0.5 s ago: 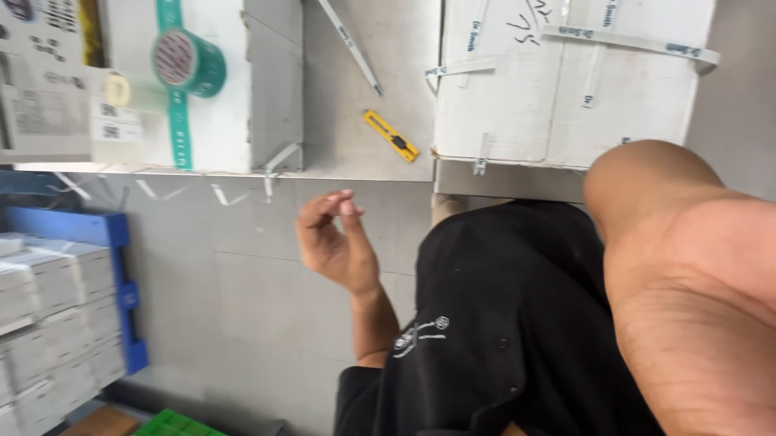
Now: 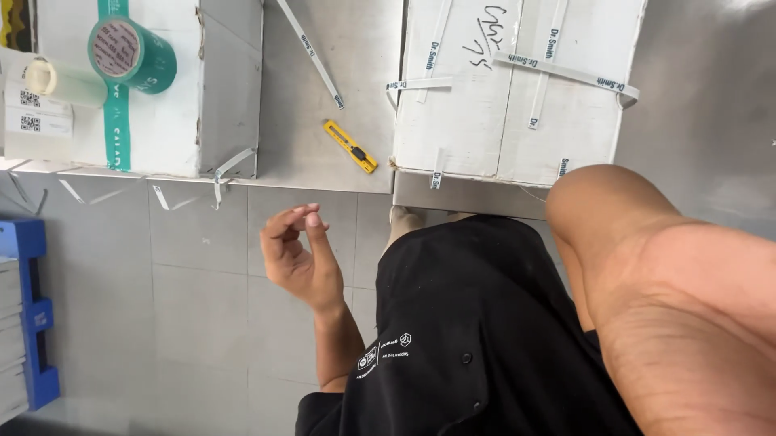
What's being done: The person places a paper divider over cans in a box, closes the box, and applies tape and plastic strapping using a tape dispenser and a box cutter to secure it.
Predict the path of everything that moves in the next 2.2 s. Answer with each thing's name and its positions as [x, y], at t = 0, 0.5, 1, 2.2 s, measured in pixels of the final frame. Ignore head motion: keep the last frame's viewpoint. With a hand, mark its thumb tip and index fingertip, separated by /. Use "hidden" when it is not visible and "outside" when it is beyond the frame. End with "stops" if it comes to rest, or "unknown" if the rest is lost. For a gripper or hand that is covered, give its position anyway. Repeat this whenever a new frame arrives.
yellow box cutter: [350, 147] [350, 147] [350, 147] [324, 153]
left hand: [312, 215]/[301, 213] [322, 209]/[312, 207] [370, 199]/[366, 192] [334, 162]/[323, 178]

